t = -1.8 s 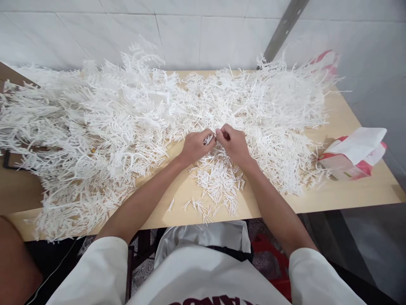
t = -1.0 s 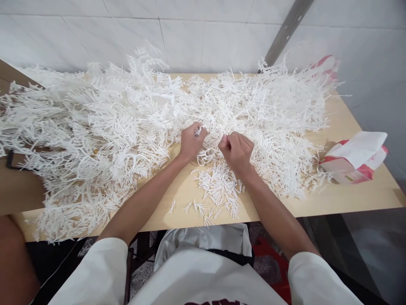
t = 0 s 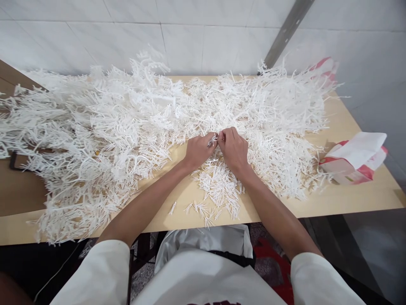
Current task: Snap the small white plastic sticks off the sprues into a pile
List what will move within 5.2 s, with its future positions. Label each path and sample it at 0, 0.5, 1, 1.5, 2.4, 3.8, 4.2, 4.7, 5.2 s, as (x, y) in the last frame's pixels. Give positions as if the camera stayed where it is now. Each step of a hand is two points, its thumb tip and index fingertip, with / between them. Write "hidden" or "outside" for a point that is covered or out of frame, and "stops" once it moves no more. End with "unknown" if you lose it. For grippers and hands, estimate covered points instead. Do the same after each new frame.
left hand: (215, 139)/(213, 141) (215, 136)/(215, 137) (211, 135)/(207, 139) (218, 139)/(217, 123) (220, 133)/(216, 138) (221, 138)/(212, 147) (222, 137)/(217, 137) (221, 138)/(218, 142) (216, 138)/(213, 143)
right hand: (221, 132)/(221, 137) (221, 132)/(218, 130) (228, 132)/(225, 140) (218, 134)/(214, 133) (220, 134)/(220, 134) (216, 137)/(213, 135) (224, 128)/(225, 131) (219, 133)/(219, 135) (217, 135)/(221, 142)

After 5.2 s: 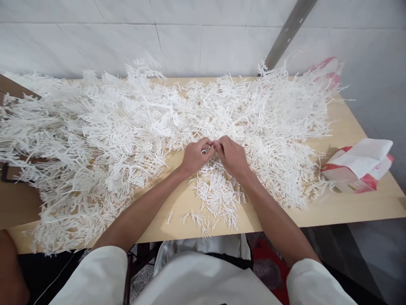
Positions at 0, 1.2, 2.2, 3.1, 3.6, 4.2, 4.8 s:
white plastic branched sprue: (211, 148) (211, 146) (208, 148) (211, 149) (207, 139) (214, 149) (212, 142)
left hand: (213, 145)/(210, 150) (215, 143)/(214, 144) (214, 143)/(213, 146) (214, 145)/(213, 150) (208, 134)/(206, 138) (215, 147)/(212, 151) (213, 143)/(212, 147)
right hand: (214, 143)/(219, 150) (216, 142)/(216, 146) (214, 147)/(217, 151) (217, 147)/(218, 154) (220, 143)/(214, 140) (217, 144)/(221, 153) (218, 140)/(215, 135)

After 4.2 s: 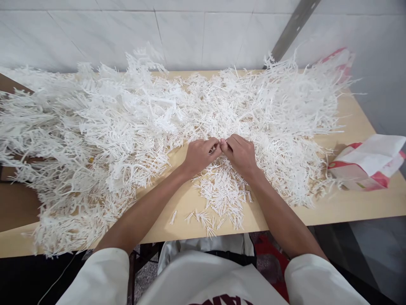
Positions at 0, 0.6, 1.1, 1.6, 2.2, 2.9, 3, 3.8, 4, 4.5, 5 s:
white plastic branched sprue: (218, 147) (217, 140) (213, 140) (217, 136) (219, 137) (215, 140) (217, 139) (214, 145) (214, 145) (201, 128) (214, 140)
left hand: (220, 145)/(216, 149) (218, 141)/(216, 145) (212, 140)/(210, 147) (214, 134)/(211, 132) (212, 131)/(214, 133) (220, 139)/(216, 138) (220, 141)/(218, 140) (218, 144)/(216, 144) (218, 145)/(216, 144) (206, 134)/(203, 136) (217, 138)/(214, 138)
right hand: (222, 142)/(226, 150) (224, 138)/(220, 132) (230, 139)/(232, 152) (230, 135)/(222, 128) (233, 132)/(229, 131) (224, 137)/(232, 127) (227, 136)/(237, 121) (219, 142)/(221, 147) (222, 142)/(225, 151) (224, 146)/(228, 157) (220, 139)/(222, 144)

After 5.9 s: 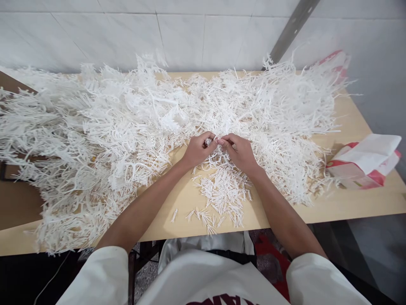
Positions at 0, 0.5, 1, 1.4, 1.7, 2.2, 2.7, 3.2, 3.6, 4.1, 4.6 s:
white plastic branched sprue: (214, 142) (213, 144) (212, 143) (208, 139) (214, 139) (213, 144) (210, 131) (211, 141) (207, 129) (210, 139) (211, 138)
left hand: (218, 141)/(214, 144) (218, 143)/(213, 146) (215, 142)/(212, 145) (210, 138)/(208, 141) (217, 137)/(215, 140) (217, 140)/(214, 144) (211, 132)/(209, 137) (218, 138)/(214, 140) (209, 133)/(206, 136) (216, 136)/(213, 138) (215, 133)/(211, 137)
right hand: (219, 141)/(219, 144) (218, 144)/(221, 149) (219, 143)/(221, 149) (221, 143)/(224, 151) (222, 138)/(222, 135) (216, 147)/(216, 150) (218, 152)/(218, 156) (215, 146)/(215, 149) (219, 151)/(219, 157) (213, 149)/(213, 149) (220, 150)/(222, 155)

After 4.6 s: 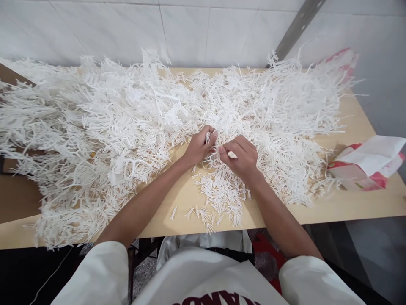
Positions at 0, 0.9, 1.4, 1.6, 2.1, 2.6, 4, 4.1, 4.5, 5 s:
white plastic branched sprue: (213, 136) (212, 134) (219, 144) (218, 140) (216, 141) (217, 140) (217, 141) (218, 142) (212, 131) (215, 132)
left hand: (217, 131)/(213, 135) (217, 130)/(213, 132) (222, 146)/(221, 140) (216, 133)/(220, 132) (221, 141)/(220, 135) (221, 143)/(211, 147) (219, 143)/(212, 148) (218, 143)/(212, 148) (214, 135)/(211, 140) (219, 137)/(216, 139)
right hand: (222, 148)/(223, 153) (227, 143)/(225, 141) (223, 138)/(221, 141) (226, 137)/(221, 139) (221, 142)/(218, 140) (223, 140)/(221, 141) (222, 140)/(221, 143) (224, 139)/(224, 145) (226, 139)/(225, 143) (219, 141)/(216, 141)

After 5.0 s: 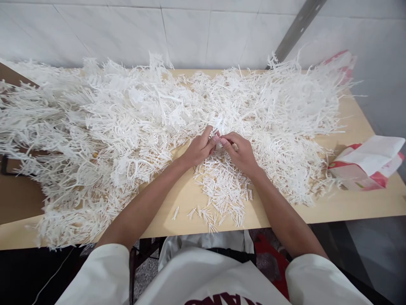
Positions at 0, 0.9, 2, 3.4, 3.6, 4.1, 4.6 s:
left hand: (220, 137)/(217, 140) (223, 141)/(216, 144) (221, 131)/(216, 133) (225, 139)/(220, 129) (225, 139)/(220, 126) (221, 140)/(224, 128) (220, 135)/(218, 130)
right hand: (221, 141)/(217, 142) (222, 147)/(227, 155) (219, 144)/(217, 147) (224, 138)/(224, 139) (225, 137)/(224, 137) (219, 140)/(225, 146) (226, 138)/(222, 135)

